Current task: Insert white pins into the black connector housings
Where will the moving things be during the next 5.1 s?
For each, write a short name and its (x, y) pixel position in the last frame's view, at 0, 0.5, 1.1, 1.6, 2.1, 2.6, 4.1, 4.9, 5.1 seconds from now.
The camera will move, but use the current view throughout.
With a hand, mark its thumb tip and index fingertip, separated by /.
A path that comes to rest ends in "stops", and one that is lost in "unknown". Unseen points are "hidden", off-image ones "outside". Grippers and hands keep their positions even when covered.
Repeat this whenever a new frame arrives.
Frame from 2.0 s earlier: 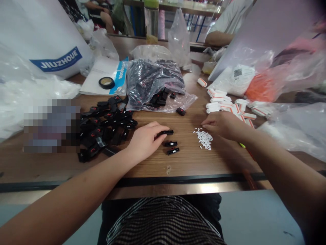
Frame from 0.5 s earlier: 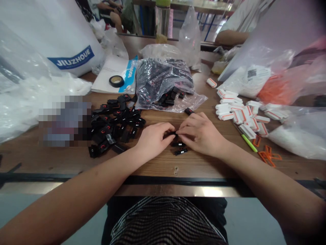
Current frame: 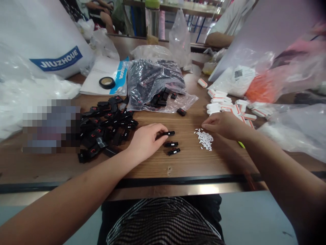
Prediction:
black connector housing: (181, 112) (181, 112) (181, 112) (181, 112) (181, 112) (181, 112) (167, 123) stops
left hand: (166, 137)/(166, 133) (166, 136)/(167, 134) (166, 137)/(167, 134) (166, 137)/(167, 134) (166, 137)/(167, 135) (166, 138)/(167, 135) (166, 127)/(169, 122) stops
right hand: (205, 126)/(204, 129) (205, 128)/(204, 131) (198, 127)/(198, 129) (172, 132)/(173, 134) (171, 134)/(173, 135) (177, 127)/(175, 130) (170, 119)/(169, 125) (171, 125)/(167, 124) (173, 124)/(168, 122)

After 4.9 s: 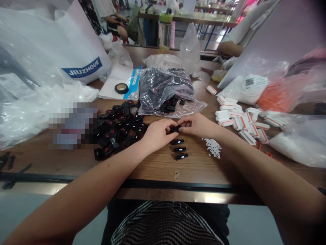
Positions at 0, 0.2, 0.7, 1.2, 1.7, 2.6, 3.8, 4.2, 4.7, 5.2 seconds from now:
left hand: (176, 134)/(178, 127) (174, 132)/(178, 128) (173, 134)/(177, 130) (173, 134)/(177, 130) (174, 136)/(175, 132) stops
right hand: (180, 131)/(175, 129) (182, 129)/(176, 127) (191, 118)/(189, 121) (208, 135)/(207, 136) (203, 132)/(204, 133) (180, 133)/(178, 135) (206, 132)/(207, 135) (207, 134)/(206, 137) (181, 132)/(182, 134) (181, 132)/(180, 135)

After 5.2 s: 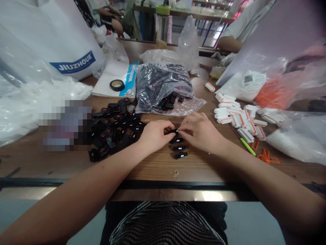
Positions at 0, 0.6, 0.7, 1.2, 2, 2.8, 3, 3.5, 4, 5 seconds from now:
black connector housing: hidden (170, 105) (170, 105) (195, 129) (188, 172) (185, 172) (185, 171) (184, 172) (184, 171) (181, 174)
left hand: (173, 134)/(174, 132) (173, 134)/(174, 133) (173, 134)/(174, 133) (169, 127)/(171, 123) (180, 179)/(189, 175) (181, 175)/(187, 175) (179, 174)/(185, 174) stops
right hand: (180, 131)/(178, 133) (174, 107)/(171, 106) (171, 108)/(170, 106) (199, 134)/(192, 132) (195, 178)/(194, 178) (222, 156)/(221, 157) (222, 155)/(220, 160) (228, 159)/(223, 157) (227, 159)/(224, 160) (188, 174)/(189, 177)

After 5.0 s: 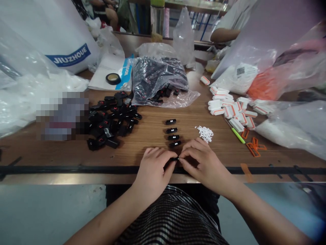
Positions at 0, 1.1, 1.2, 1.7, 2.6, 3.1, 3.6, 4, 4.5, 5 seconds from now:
green-handled pick tool: (238, 135) (238, 135) (238, 135) (238, 135) (238, 135) (238, 135) (238, 135) (235, 133) (230, 116) (236, 100)
right hand: (181, 158)/(182, 162) (214, 135)/(212, 138) (215, 136)/(214, 139) (220, 141)/(219, 143) (183, 158)/(183, 161) (184, 162)/(179, 162) (243, 137)/(243, 136) (238, 137)/(240, 137) (234, 117)/(233, 113) (229, 100)/(227, 109)

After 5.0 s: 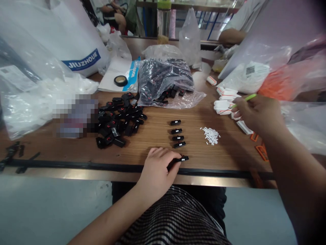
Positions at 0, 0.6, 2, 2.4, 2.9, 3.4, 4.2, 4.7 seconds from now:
green-handled pick tool: (244, 101) (213, 145) (214, 153) (216, 154) (215, 154) (212, 157) (211, 152) (218, 139)
right hand: (236, 101)/(235, 110) (211, 141)/(205, 152) (209, 149)/(204, 157) (212, 150)/(207, 159) (211, 150)/(206, 159) (205, 153)/(202, 161) (207, 149)/(203, 157) (211, 133)/(208, 141)

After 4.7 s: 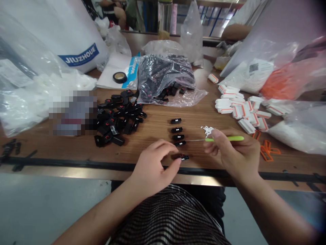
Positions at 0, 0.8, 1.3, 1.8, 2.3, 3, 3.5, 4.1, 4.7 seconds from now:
green-handled pick tool: (224, 139) (217, 140) (215, 140) (215, 142) (215, 143) (212, 144) (218, 142) (217, 143) (212, 143)
left hand: (178, 158)/(179, 152) (178, 148)/(179, 146) stops
right hand: (213, 132)/(209, 140) (209, 130)/(203, 141) (208, 131)/(201, 143) (207, 133)/(201, 144) (206, 135)/(201, 146) (203, 135)/(199, 147) (211, 133)/(204, 143) (209, 134)/(203, 144) (201, 135)/(199, 146)

